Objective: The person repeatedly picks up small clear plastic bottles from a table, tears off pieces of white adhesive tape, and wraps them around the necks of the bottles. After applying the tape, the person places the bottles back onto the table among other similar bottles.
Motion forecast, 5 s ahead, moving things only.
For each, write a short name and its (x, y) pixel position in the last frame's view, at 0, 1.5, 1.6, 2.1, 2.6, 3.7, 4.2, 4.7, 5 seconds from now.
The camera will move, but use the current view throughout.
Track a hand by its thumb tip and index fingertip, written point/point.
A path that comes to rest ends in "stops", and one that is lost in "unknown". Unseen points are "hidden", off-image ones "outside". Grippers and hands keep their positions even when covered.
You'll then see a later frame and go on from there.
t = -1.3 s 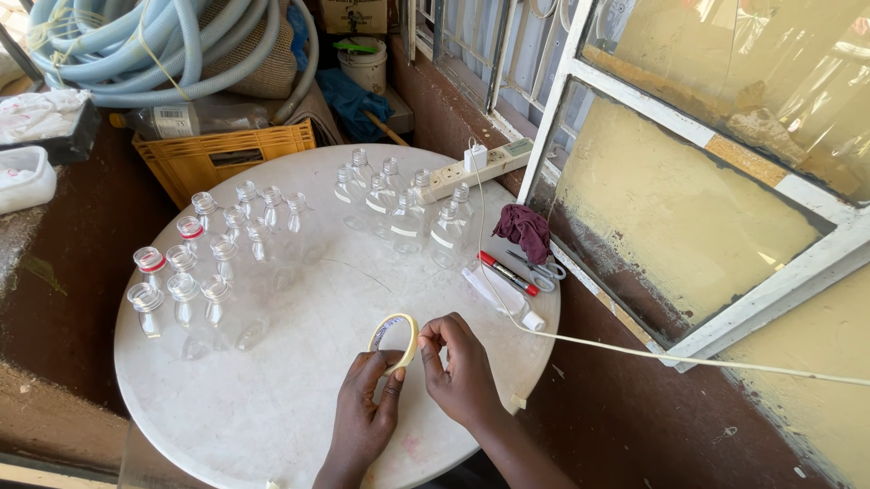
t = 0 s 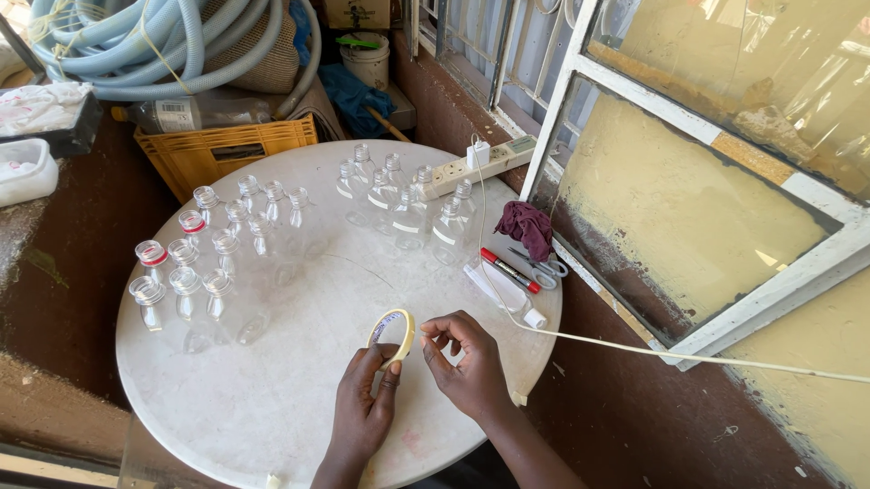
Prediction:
roll of masking tape: (390, 338) (393, 344) (393, 345) (385, 344) (380, 344) (368, 341) stops
right hand: (425, 341)/(422, 333) (428, 341)/(425, 341) (430, 344)/(426, 345) (411, 370)/(415, 379) (417, 354)/(412, 359) (408, 354)/(406, 357) (403, 354)/(403, 356) (402, 354)/(405, 349) (397, 350)/(395, 351)

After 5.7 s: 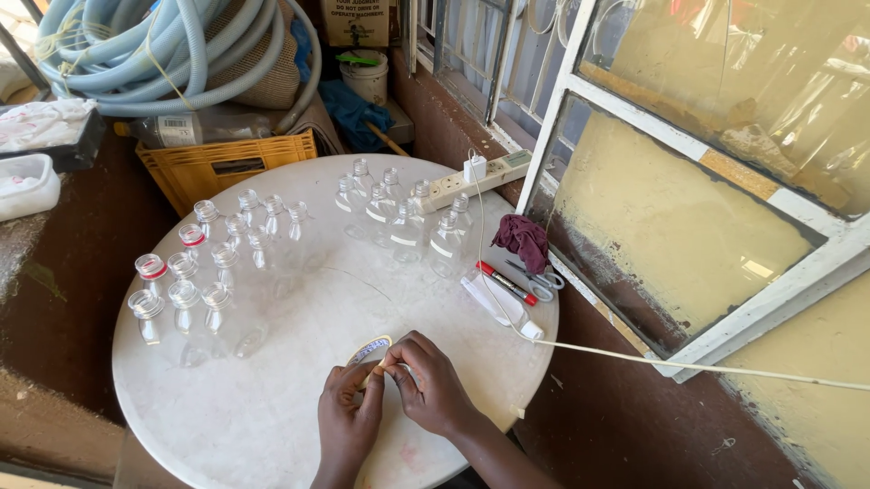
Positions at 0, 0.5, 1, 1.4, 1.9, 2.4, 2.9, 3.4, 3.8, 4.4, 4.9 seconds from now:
roll of masking tape: (368, 359) (373, 355) (386, 364) (369, 368) (369, 368) (369, 368) (369, 368) (369, 368) (369, 368) hidden hidden
small clear plastic bottle: (234, 322) (234, 322) (234, 322) (234, 322) (253, 323) (377, 351) (398, 350) (390, 355) stops
strip of white tape: hidden (403, 364) (434, 356) (425, 358) (428, 359) (429, 359) (417, 350) (386, 349) stops
left hand: (377, 371)/(392, 368) (378, 369)/(392, 367) (412, 384)/(396, 365) (236, 305)/(180, 283) (264, 301)/(240, 293) (341, 314)/(349, 317) (402, 365)/(392, 331) (395, 362)/(386, 336) (399, 365)/(377, 334) (387, 365)/(377, 338) (374, 361)/(373, 343)
right hand: (391, 364)/(390, 367) (399, 362)/(399, 363) (431, 356)/(428, 352) (426, 358)/(428, 354) (423, 363)/(427, 347) (431, 361)/(436, 355) (422, 350)/(423, 347) (395, 348)/(395, 348) (393, 347)/(392, 346) (392, 349)/(394, 348) (380, 357)/(391, 354)

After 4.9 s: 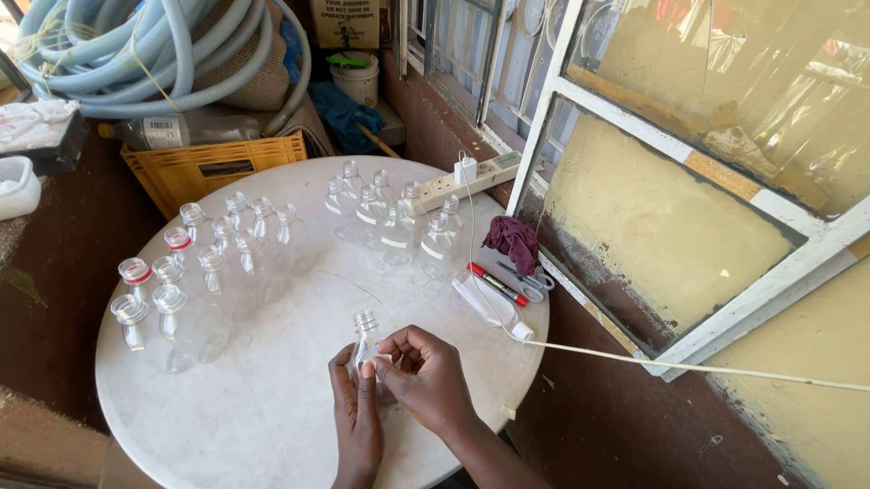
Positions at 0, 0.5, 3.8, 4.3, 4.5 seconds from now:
roll of masking tape: hidden hidden (341, 338) (313, 341) (336, 356)
small clear plastic bottle: (377, 364) (375, 370) hidden (311, 198) (311, 198)
small clear plastic bottle: (257, 266) (257, 266) (250, 202) (285, 257) (343, 275)
left hand: (364, 368)/(363, 348) (353, 369)/(365, 351) (380, 372)/(375, 366) (360, 396)/(344, 357) (364, 419)/(360, 363)
right hand: (370, 363)/(382, 360) (372, 362)/(391, 341) (260, 192)/(242, 186) (278, 260)/(274, 239) (335, 265)/(336, 242)

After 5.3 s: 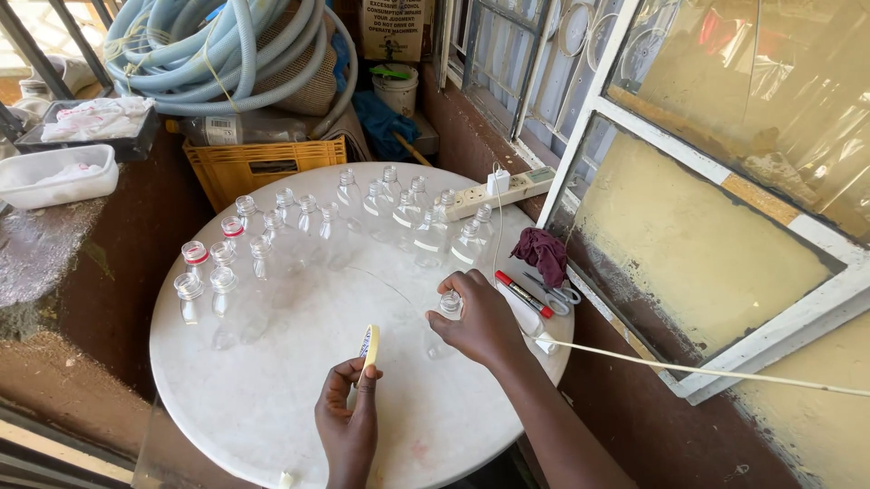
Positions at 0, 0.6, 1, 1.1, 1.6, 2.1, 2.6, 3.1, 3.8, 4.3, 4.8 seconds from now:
roll of masking tape: (368, 353) (382, 361) (389, 366) (388, 364) (391, 366) (393, 369) (389, 363) (390, 362) (390, 369) (393, 367) (401, 378)
left hand: (369, 366)/(370, 365) (389, 377)/(388, 378) (398, 384)/(398, 381) (398, 383)/(400, 381) (401, 387)/(401, 383) (404, 387)/(398, 383) (403, 389)/(398, 382) (403, 388)/(397, 381) (404, 393)/(401, 386) (408, 390)/(404, 387) (408, 392)/(412, 395)
right hand: (429, 316)/(443, 296) (396, 372)/(396, 342) (409, 374)/(413, 355) (410, 374)/(416, 361) (412, 376)/(423, 364) (417, 379)/(419, 365) (413, 379)/(416, 377) (418, 379)/(424, 379) (420, 377)/(424, 380) (421, 384)/(423, 389) (426, 387)/(428, 392)

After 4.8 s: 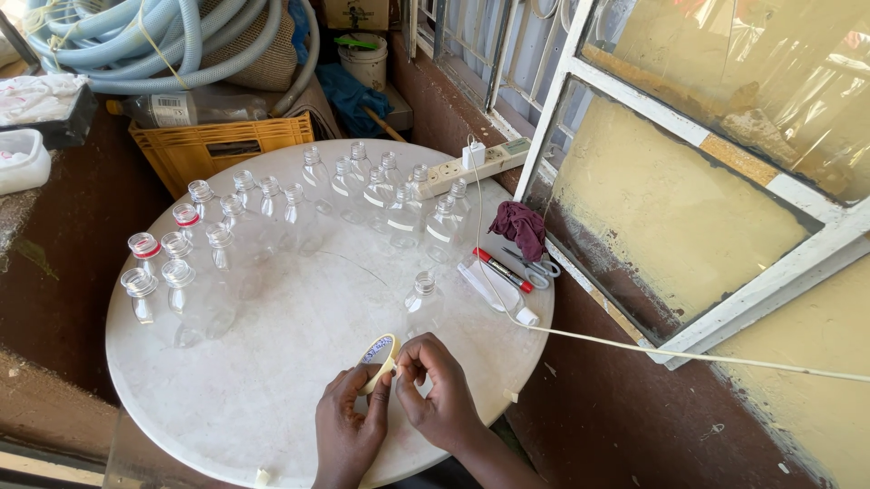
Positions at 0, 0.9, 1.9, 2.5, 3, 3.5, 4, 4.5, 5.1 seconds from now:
roll of masking tape: (378, 363) (373, 360) (364, 359) (370, 362) (370, 362) (370, 361) (357, 356) stops
strip of white tape: hidden hidden hidden hidden hidden hidden (404, 358) (430, 347) (432, 334)
left hand: (387, 376)/(391, 379) (383, 373)/(389, 362) (385, 371)/(390, 363) (376, 370)/(385, 373) (370, 374)/(380, 371) (368, 375)/(379, 368) (364, 368)/(370, 357) (405, 362)/(400, 341) (428, 343)/(423, 337)
right hand: (404, 371)/(406, 376) (395, 364)/(421, 349) (393, 364)/(395, 369) (387, 367)/(387, 374) (388, 371)/(384, 375) (385, 372)/(385, 375) (397, 358)/(401, 360) (430, 346)/(427, 347) (439, 335)/(442, 335)

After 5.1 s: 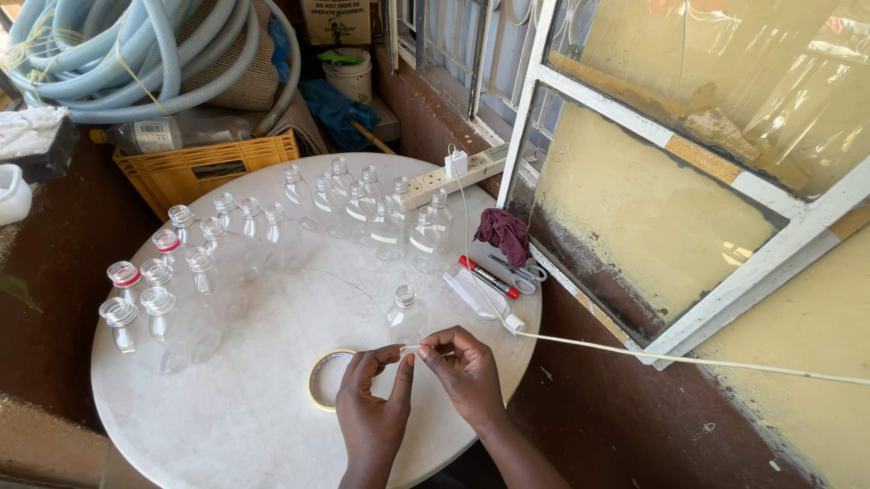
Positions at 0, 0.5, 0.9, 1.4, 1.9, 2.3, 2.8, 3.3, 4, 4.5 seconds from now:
small clear plastic bottle: (405, 319) (405, 319) (404, 331) (397, 336) (392, 342) (389, 341) (390, 339) (390, 342) (391, 347) (388, 350)
strip of white tape: (413, 348) (426, 339) (414, 335) (399, 333) (392, 337) (391, 335) (390, 333) (390, 337) stops
left hand: (409, 357)/(405, 352) (421, 342)/(376, 305) (407, 338)/(397, 315) (396, 344)/(385, 311) (385, 340)/(381, 313) (384, 348)/(377, 314) (388, 356)/(379, 313) (384, 340)/(380, 314) (367, 337)/(382, 317) (360, 340)/(381, 318)
right hand: (421, 348)/(424, 348) (431, 336)/(434, 335) (419, 332)/(421, 332) (407, 331)/(409, 333) (400, 331)/(402, 332) (400, 330)/(402, 333) (397, 331)/(401, 334) (394, 334)/(399, 332) (392, 338)/(400, 313) (397, 337)/(393, 319)

